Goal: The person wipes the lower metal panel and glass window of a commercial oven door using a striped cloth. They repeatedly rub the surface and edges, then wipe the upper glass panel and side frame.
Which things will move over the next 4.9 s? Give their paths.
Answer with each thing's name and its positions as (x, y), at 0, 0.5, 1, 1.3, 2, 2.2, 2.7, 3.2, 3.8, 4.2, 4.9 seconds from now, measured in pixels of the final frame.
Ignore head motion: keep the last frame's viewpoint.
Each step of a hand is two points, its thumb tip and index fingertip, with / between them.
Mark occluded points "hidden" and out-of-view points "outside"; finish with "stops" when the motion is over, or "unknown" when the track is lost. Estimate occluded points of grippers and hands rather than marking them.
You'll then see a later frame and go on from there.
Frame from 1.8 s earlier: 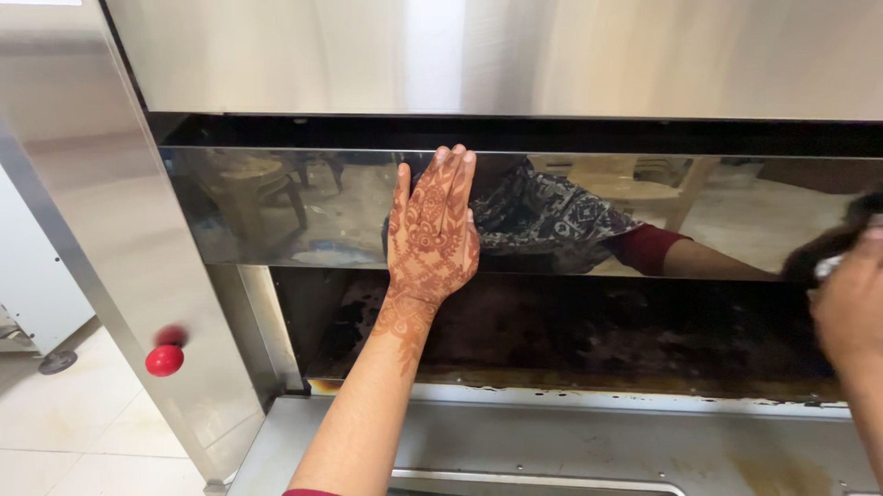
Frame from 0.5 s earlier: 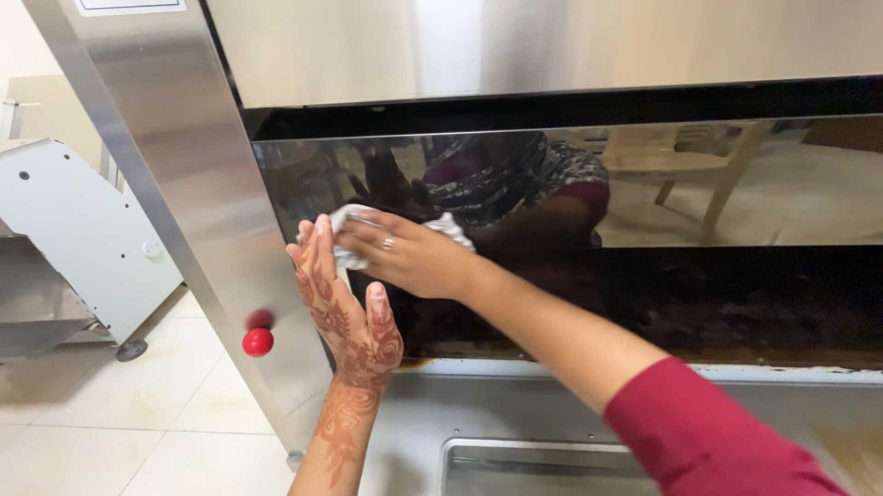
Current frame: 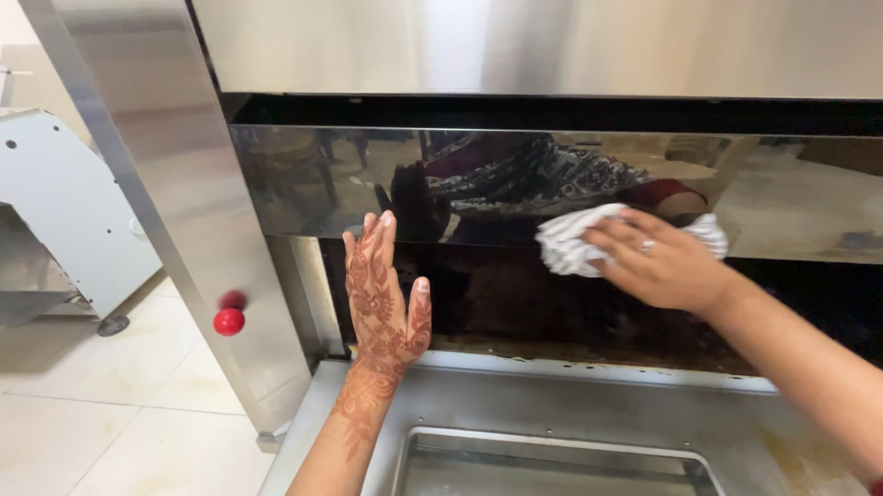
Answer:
striped white and grey cloth: (621, 241) outside outside outside outside outside outside (686, 440) outside outside outside
left hand: (423, 277)/(385, 220) (442, 369)/(410, 311) (487, 470)/(460, 409) (501, 477)/(473, 419) (502, 478)/(475, 423) (502, 480)/(473, 424) (499, 477)/(470, 424) (503, 477)/(473, 424) (507, 485)/(478, 425) outside/(582, 435) outside/(588, 439)
right hand: (613, 269)/(599, 253) (871, 310)/(840, 273) outside outside outside/(661, 464) outside/(627, 473) (495, 484)/(485, 435) (671, 409)/(678, 375) outside outside/(669, 480) (820, 483)/(822, 437)

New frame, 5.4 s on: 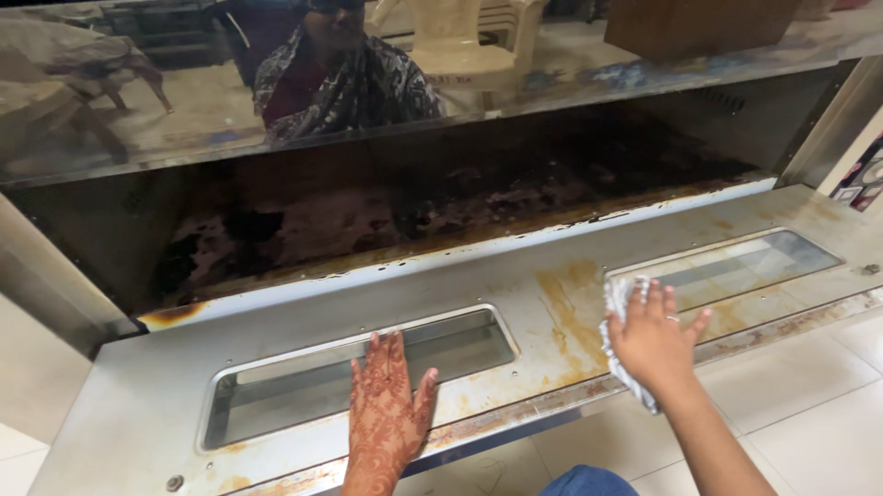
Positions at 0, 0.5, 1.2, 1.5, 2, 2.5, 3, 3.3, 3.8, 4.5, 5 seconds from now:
striped white and grey cloth: (629, 342) (501, 361) (564, 293) (599, 308) (560, 363) (399, 415) (399, 397) (364, 399) (228, 419) (420, 413) (459, 399)
left hand: (433, 374)/(392, 335) (433, 378)/(390, 338) (432, 378)/(390, 340) (430, 377)/(388, 339) (433, 381)/(390, 342) (361, 370)/(324, 337) (447, 377)/(413, 336) (400, 378)/(377, 337) (266, 385)/(236, 356) (446, 395)/(416, 352) (404, 363)/(364, 322)
right hand: (613, 314)/(639, 284) (475, 345)/(482, 304) (549, 267)/(555, 243) (585, 285)/(596, 261) (535, 337)/(562, 303) (378, 378)/(383, 326) (454, 361)/(452, 333) (450, 362)/(449, 334) (450, 363)/(449, 334) (471, 356)/(467, 331) (437, 379)/(447, 337)

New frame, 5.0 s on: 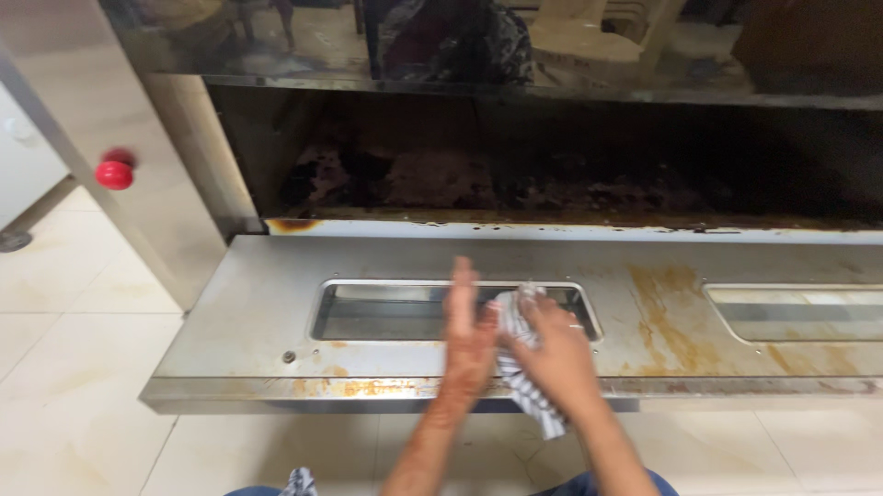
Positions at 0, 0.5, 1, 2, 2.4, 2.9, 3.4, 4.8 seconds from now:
striped white and grey cloth: (530, 355) (463, 350) (690, 333) (653, 296) (735, 307) (683, 341) (490, 333) (348, 345)
left hand: (495, 305)/(461, 263) (432, 315)/(401, 280) (442, 321)/(409, 281) (629, 347)/(592, 283) (619, 346)/(581, 286) (572, 362)/(536, 291) (371, 332)/(331, 275) (282, 318)/(241, 288)
right hand: (513, 332)/(528, 298) (447, 328)/(445, 295) (673, 303)/(685, 278) (632, 277)/(638, 245) (718, 281)/(749, 261) (658, 318)/(699, 294) (462, 318)/(488, 278) (332, 347)/(329, 307)

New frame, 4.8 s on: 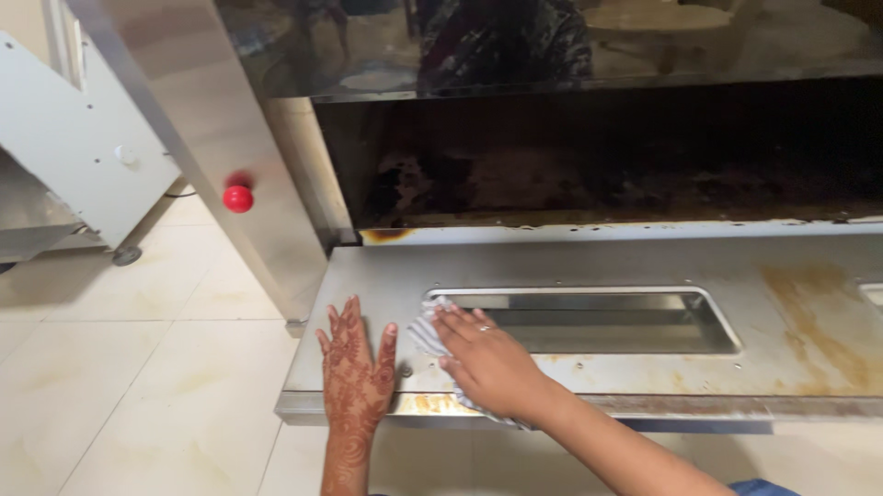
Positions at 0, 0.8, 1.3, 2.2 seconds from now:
striped white and grey cloth: (461, 358) (839, 354) (701, 340) (880, 316)
left hand: (394, 330)/(351, 300) (594, 358)/(543, 299) (657, 349)/(625, 299) (659, 351)/(620, 303)
right hand: (446, 360)/(438, 319) (803, 331)/(848, 299) (676, 332)/(679, 290) (857, 299)/(881, 270)

